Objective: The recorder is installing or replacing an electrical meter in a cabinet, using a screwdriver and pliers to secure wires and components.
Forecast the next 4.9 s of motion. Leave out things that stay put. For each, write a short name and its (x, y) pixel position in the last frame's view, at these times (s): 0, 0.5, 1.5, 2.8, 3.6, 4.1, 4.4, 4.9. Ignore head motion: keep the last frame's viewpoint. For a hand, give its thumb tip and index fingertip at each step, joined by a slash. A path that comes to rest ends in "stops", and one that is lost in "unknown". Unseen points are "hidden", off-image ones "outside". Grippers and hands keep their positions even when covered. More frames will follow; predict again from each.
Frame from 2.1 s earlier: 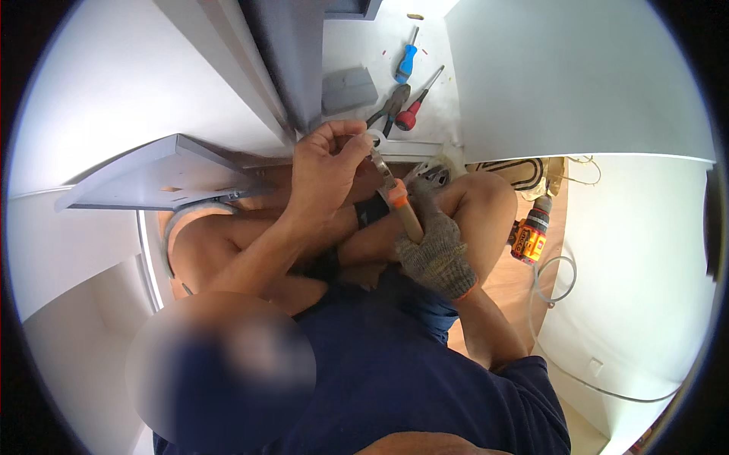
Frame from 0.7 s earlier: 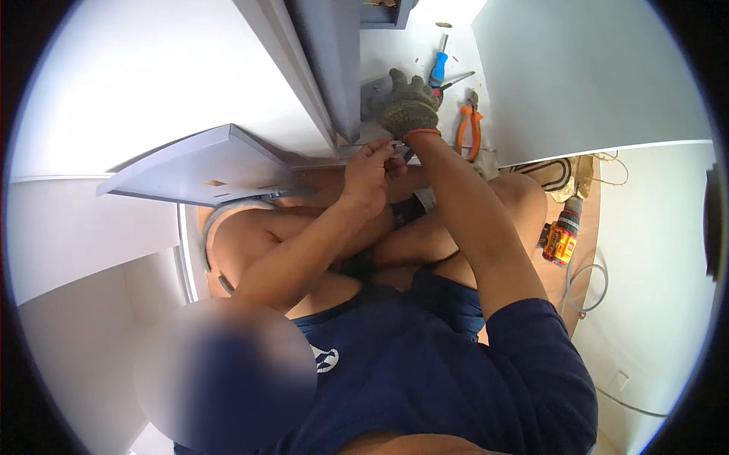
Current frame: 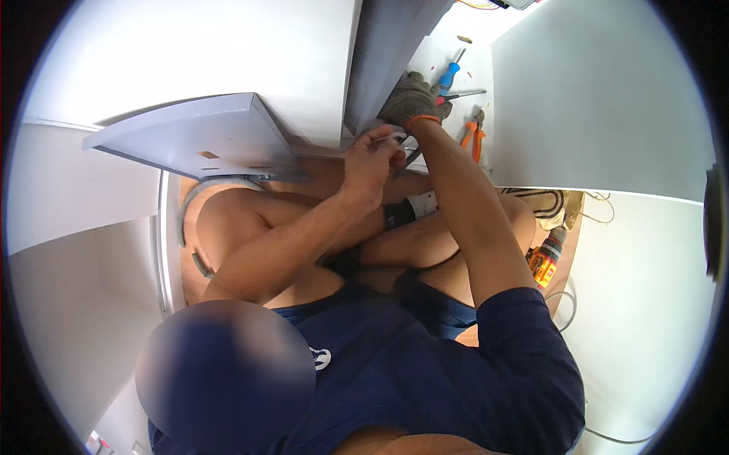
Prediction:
gray meter terminal cover: (393, 91) (438, 119) (444, 134) (446, 119) (486, 129) (523, 109) (404, 67) (359, 90)
small gray plastic insert with hole: (401, 139) (426, 146) (440, 160) (438, 142) hidden hidden hidden (386, 199)
left hand: (395, 141)/(391, 131) (433, 160)/(427, 135) (438, 163)/(433, 149) (419, 127)/(434, 133) (413, 148)/(412, 141) (395, 126)/(400, 112) (389, 128)/(391, 119) (387, 197)/(391, 193)
right hand: (373, 110)/(395, 68) (442, 143)/(462, 88) (444, 168)/(459, 98) (441, 151)/(470, 87) (488, 150)/(495, 85) (498, 123)/(513, 84) (377, 80)/(407, 46) (365, 89)/(378, 75)

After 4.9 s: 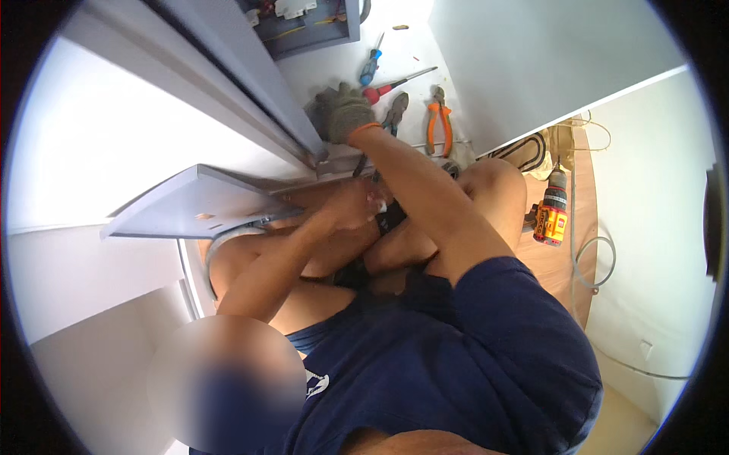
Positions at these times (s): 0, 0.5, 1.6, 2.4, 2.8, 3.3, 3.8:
orange-handled pliers: (439, 117) (452, 102) (402, 223) (401, 227) (405, 222) stops
gray meter terminal cover: (316, 116) (332, 112) stops
small gray plastic insert with hole: (379, 206) (380, 162) (383, 167) (388, 173) (377, 168) (374, 177) (374, 179)
left hand: (379, 203)/(384, 199) (380, 156)/(381, 148) (373, 163)/(380, 156) (377, 171)/(381, 164) (371, 166)/(373, 164) stops
right hand: (328, 111)/(337, 94) (446, 110)/(458, 106) (411, 269)/(405, 232) (405, 261)/(406, 229) (416, 256)/(424, 235) (439, 274)/(420, 240) (426, 271)/(417, 236)

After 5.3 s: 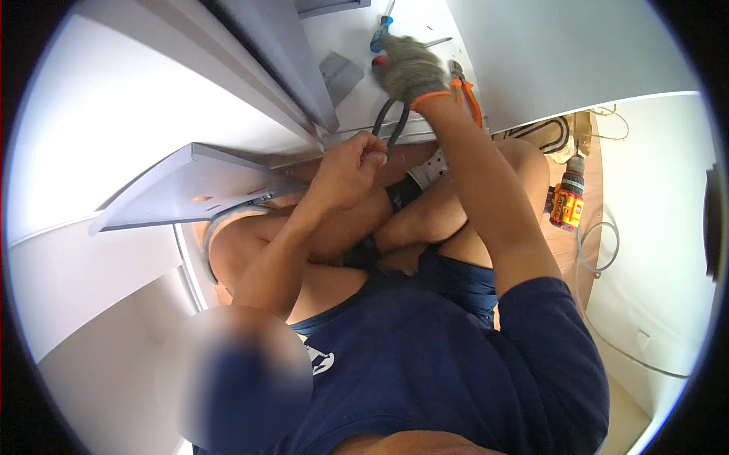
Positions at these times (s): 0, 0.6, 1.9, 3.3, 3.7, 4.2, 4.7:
gray meter terminal cover: (339, 77) (338, 73) (434, 122) (439, 118) (440, 116) (452, 100) (448, 75)
small gray plastic insert with hole: hidden hidden (379, 124) (392, 111) (401, 105) hidden hidden
left hand: (381, 159)/(381, 152) (388, 175)/(390, 168) (375, 125)/(367, 120) (382, 124)/(385, 104) (398, 113)/(392, 90) (452, 114)/(435, 87) (436, 84)/(430, 68)
right hand: (383, 70)/(391, 48) (322, 89)/(324, 61) (434, 111)/(407, 81) (439, 111)/(420, 81) (448, 143)/(426, 68) (428, 138)/(482, 43) (479, 90)/(494, 58)

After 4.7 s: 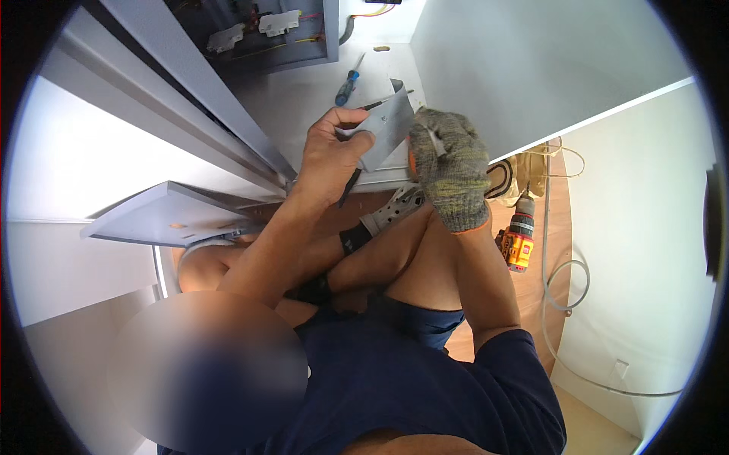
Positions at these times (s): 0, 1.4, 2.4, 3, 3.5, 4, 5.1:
gray meter terminal cover: (385, 127) (388, 21) (385, 12) (387, 16) (382, 11) (385, 12) (373, 13)
left hand: (372, 137)/(369, 122) (383, 22)/(364, 22) (381, 12)/(354, 15) (376, 10)/(356, 7) (378, 13)/(351, 21) (381, 13)/(347, 22) (374, 7)/(347, 11)
right hand: (409, 140)/(423, 110) (404, 21)/(401, 18) (401, 16)/(397, 18) (400, 13)/(398, 15) (392, 12)/(393, 12) (401, 16)/(407, 16) (385, 8)/(390, 7)

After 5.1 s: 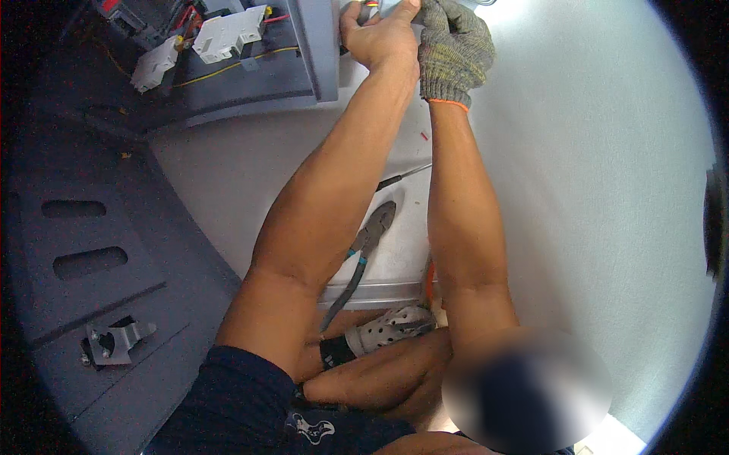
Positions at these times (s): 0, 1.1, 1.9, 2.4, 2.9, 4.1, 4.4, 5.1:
gray meter terminal cover: (408, 11) (412, 6) (399, 1) hidden hidden (427, 15) stops
red-handled screwdriver: (387, 182) (387, 182) (387, 182) (387, 182) (411, 195) (487, 160) (486, 159) (496, 150)
left hand: (411, 1)/(365, 1) (419, 5)/(367, 2) (402, 3)/(354, 2) outside outside (405, 11)/(359, 13) stops
right hand: (432, 6)/(440, 6) outside/(446, 5) outside/(442, 4) outside/(448, 12) (339, 188)/(337, 175) (432, 138)/(450, 116) (435, 137)/(451, 116) (463, 133)/(476, 121)

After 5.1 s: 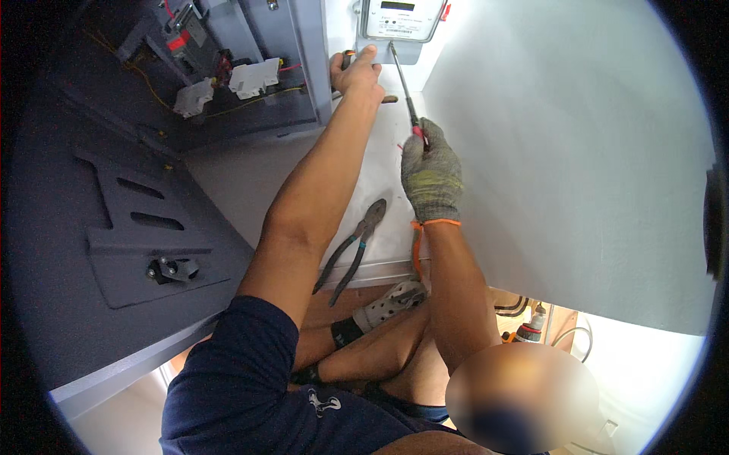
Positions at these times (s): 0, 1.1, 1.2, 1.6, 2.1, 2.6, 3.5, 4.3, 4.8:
red-handled screwdriver: (418, 132) (408, 135) (403, 140) (401, 141) (398, 143) (396, 142) (401, 140) (395, 145) (395, 141)
right hand: (421, 136)/(429, 127) (405, 117)/(392, 132) (405, 114)/(392, 129) (399, 113)/(389, 132) (396, 125)/(387, 131) (396, 124)/(391, 138) (402, 121)/(388, 132) stops

